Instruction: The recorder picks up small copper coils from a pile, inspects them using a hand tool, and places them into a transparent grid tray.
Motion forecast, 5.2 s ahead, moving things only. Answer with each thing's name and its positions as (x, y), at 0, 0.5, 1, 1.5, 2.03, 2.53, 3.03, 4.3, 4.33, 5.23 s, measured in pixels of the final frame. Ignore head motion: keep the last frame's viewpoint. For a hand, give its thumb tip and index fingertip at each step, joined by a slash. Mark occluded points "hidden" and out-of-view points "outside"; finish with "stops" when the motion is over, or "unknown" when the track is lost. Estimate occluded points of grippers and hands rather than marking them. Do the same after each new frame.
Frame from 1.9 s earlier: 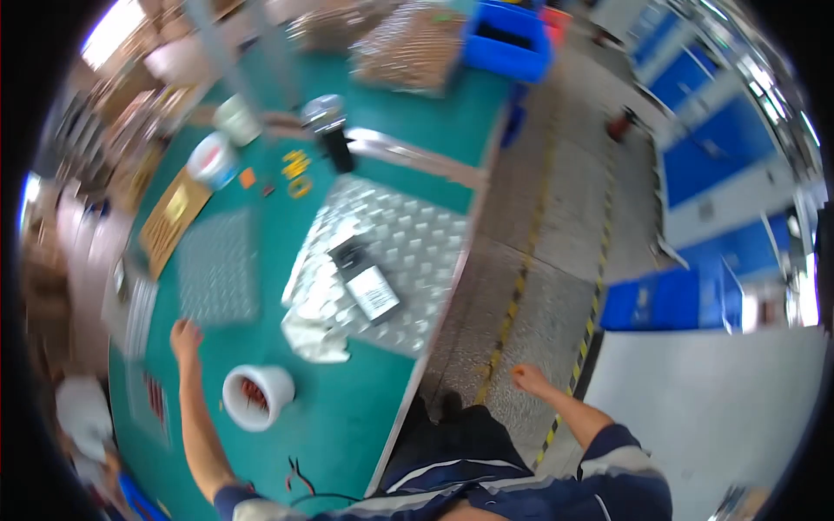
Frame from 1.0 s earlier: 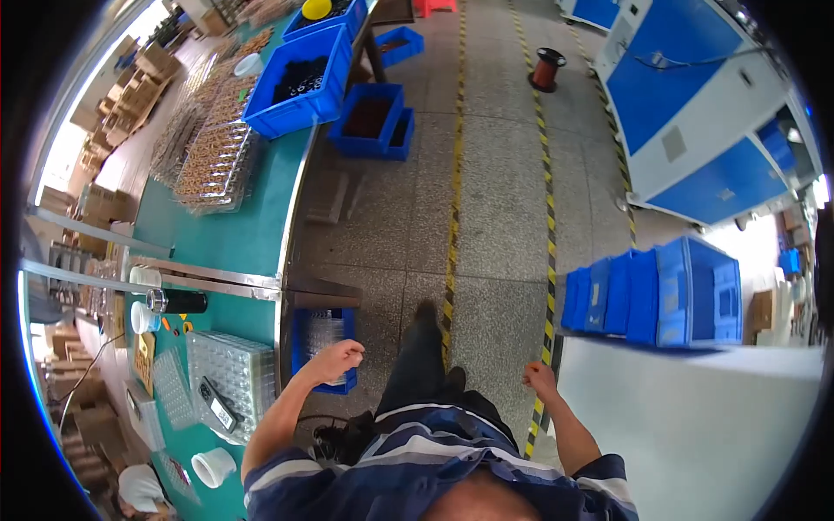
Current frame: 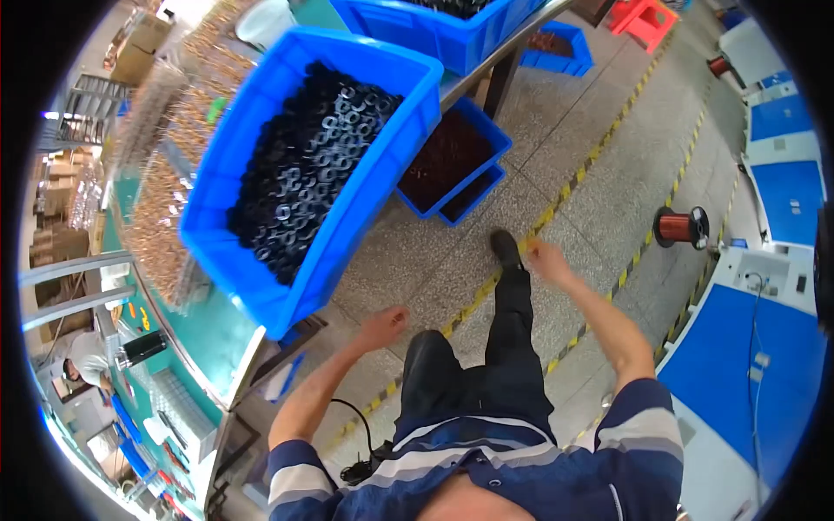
blue plastic bin: (450, 156) (450, 156) (455, 140) (515, 207) (485, 275) (403, 446) outside (227, 504) (225, 502) (217, 483)
heap of copper coils: (446, 156) (446, 156) (457, 141) (516, 210) (482, 273) (404, 446) outside (228, 504) (226, 503) (216, 482)
left hand: (405, 321)/(405, 312) (445, 183)/(437, 184) (436, 149)/(431, 151) (477, 214)/(471, 213) (421, 325)/(415, 315) (362, 511)/(357, 500) outside outside outside (205, 512)/(205, 508)
right hand: (530, 256)/(531, 252) (507, 120)/(509, 109) (495, 103)/(497, 101) (552, 153)/(550, 154) (530, 215)/(526, 202) (372, 450)/(368, 429) outside (203, 510)/(202, 505) (201, 508)/(199, 503) (169, 468)/(168, 465)

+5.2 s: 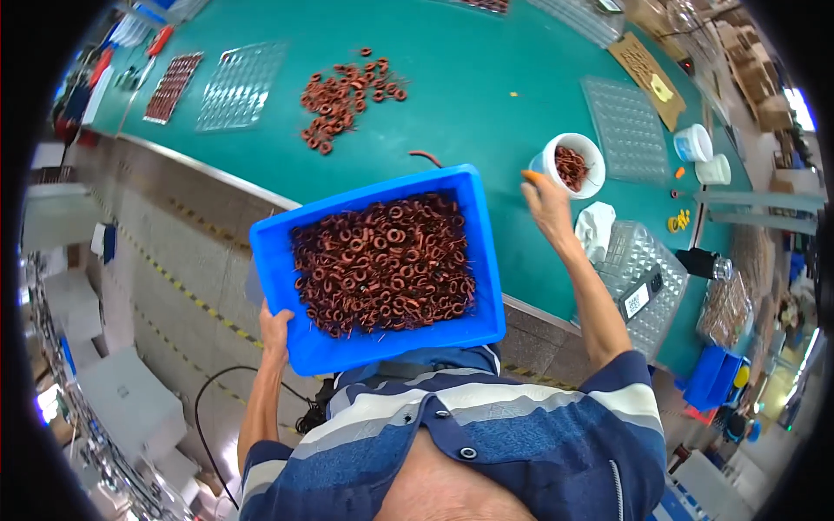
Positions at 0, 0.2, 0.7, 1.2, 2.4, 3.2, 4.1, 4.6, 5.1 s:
blue plastic bin: (379, 268) (387, 263) (374, 274) (360, 251) (360, 173) (337, 158) (338, 149) (355, 148) (391, 70)
heap of copper coils: (382, 264) (393, 259) (377, 268) (349, 255) (341, 126) (313, 134) (340, 27) (355, 10) hidden
red-handled pliers: (430, 160) (442, 163) (512, 206) (523, 201) (523, 201) (523, 201) hidden hidden hidden
left hand: (289, 313)/(283, 289) (296, 306)/(290, 283) (287, 307)/(282, 288) (256, 260)/(263, 243) (261, 155)/(267, 156) (242, 165)/(266, 175) (216, 103)/(237, 106) (230, 72)/(255, 66) (254, 4)/(271, 5)
right hand: (521, 189)/(522, 178) (479, 176)/(479, 154) (511, 222)/(516, 208) (487, 221)/(484, 202) (457, 136)/(468, 125) (430, 118)/(417, 113) (496, 106)/(467, 103) (496, 96)/(483, 92) (501, 26)/(479, 26)

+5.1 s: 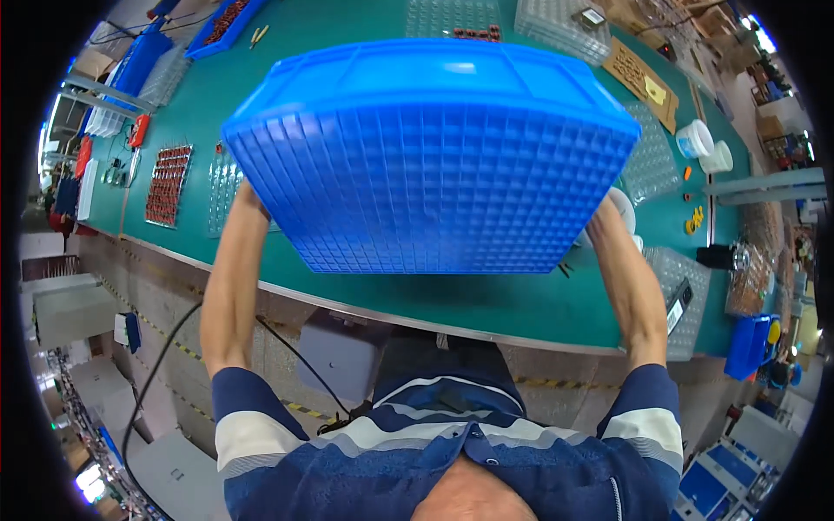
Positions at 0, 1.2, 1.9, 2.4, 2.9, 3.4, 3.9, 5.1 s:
blue plastic bin: (430, 163) (656, 440) outside outside outside outside outside hidden
left hand: (259, 112)/(280, 109) (674, 449)/(669, 441) (651, 466)/(648, 464) (666, 474)/(663, 474) stops
right hand: (572, 140)/(555, 149) (718, 504)/(705, 496) outside outside outside outside outside (594, 449)/(595, 444)

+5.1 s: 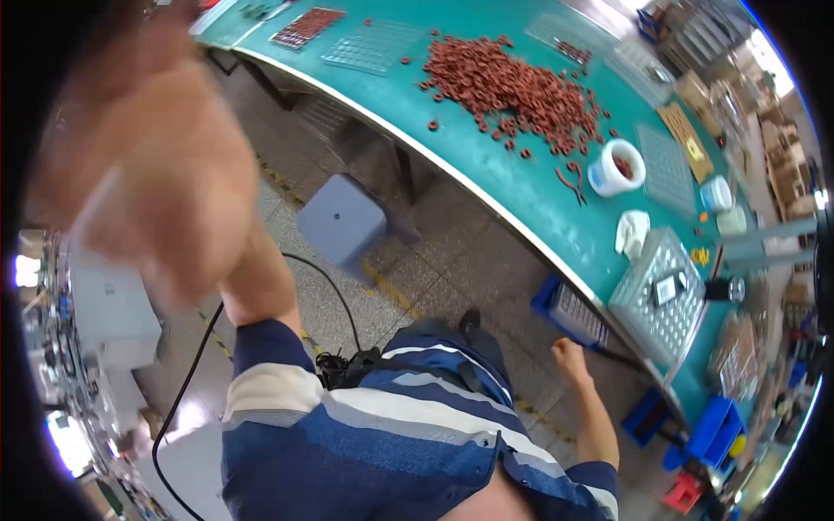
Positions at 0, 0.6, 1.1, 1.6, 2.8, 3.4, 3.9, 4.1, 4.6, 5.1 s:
left hand: (226, 145)/(239, 1) (320, 192)/(319, 187) (325, 233)/(322, 229) (323, 208)/(324, 208) (326, 148)/(328, 159) (320, 161)/(317, 167) (282, 164)/(281, 168) (282, 159)/(281, 162) (320, 145)/(320, 147) (312, 72)/(323, 67)
right hand: (555, 347)/(556, 346) (512, 213)/(510, 207) (504, 215)/(499, 212) (505, 202)/(502, 203) (449, 175)/(449, 178) (444, 185)/(447, 185) (442, 199)/(444, 198) (438, 196)/(440, 195) (417, 179)/(419, 178) (394, 154)/(396, 151)

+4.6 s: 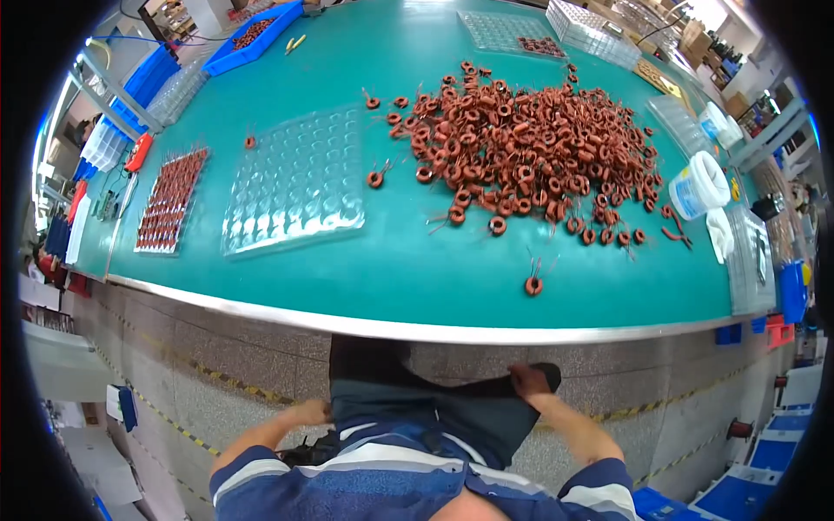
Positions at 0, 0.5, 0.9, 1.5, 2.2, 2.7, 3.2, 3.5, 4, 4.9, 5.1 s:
small copper coil: (375, 180) (375, 180) (375, 180) (375, 180) (375, 180) (375, 180) (383, 205) (382, 221) (389, 252) (388, 257) (407, 258)
left hand: (331, 422)/(331, 418) (263, 448)/(277, 419) (316, 387)/(317, 380) (347, 377)/(343, 376) (347, 396)/(344, 394) (335, 295)/(328, 261) (332, 280)/(328, 250) (319, 286)/(307, 255) (340, 274)/(372, 267) (354, 285)/(364, 289) (358, 295)/(370, 297)
right hand: (512, 375)/(509, 369) (512, 405)/(513, 400) (499, 435)/(499, 435) (522, 353)/(525, 354) (549, 427)/(544, 418) (419, 260)/(403, 240) (374, 214)/(371, 211) (373, 235)/(367, 230) (384, 259)/(391, 217) (378, 268)/(374, 269) (388, 263)/(379, 274)

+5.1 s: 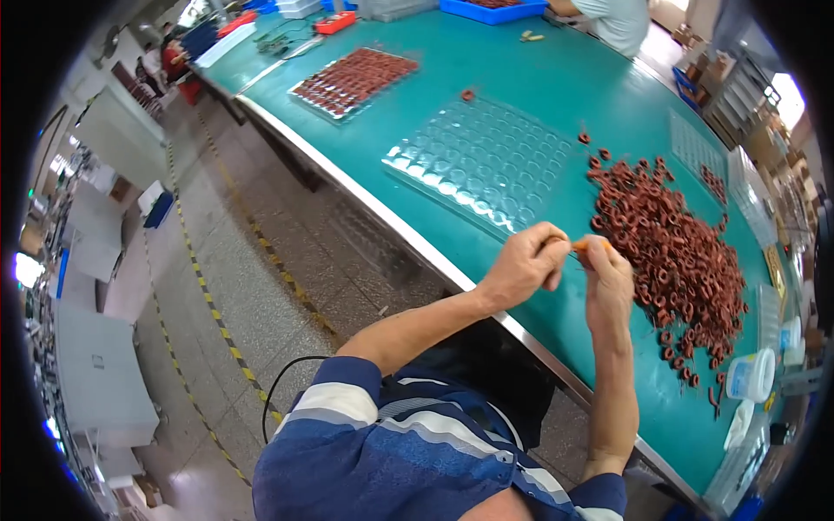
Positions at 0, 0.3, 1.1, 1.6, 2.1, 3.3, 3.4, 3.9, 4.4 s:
small copper coil: (563, 247) (526, 228) (531, 218) (570, 242) (565, 227) (555, 249) (554, 248) (544, 239) (526, 227)
left hand: (565, 243)/(567, 250) (544, 230)/(553, 220) (588, 230)/(590, 235) (637, 273)/(633, 271) (627, 247)/(625, 242) (577, 248)/(578, 231) (575, 244)/(578, 230) (557, 228)/(567, 218) (527, 209)/(539, 212)
right hand: (591, 237)/(575, 240) (590, 227)/(577, 220) (626, 237)/(629, 219) (663, 277)/(647, 277) (654, 253)/(638, 261) (597, 230)/(591, 245) (595, 229)/(590, 244) (566, 219)/(567, 215) (566, 207)/(581, 193)

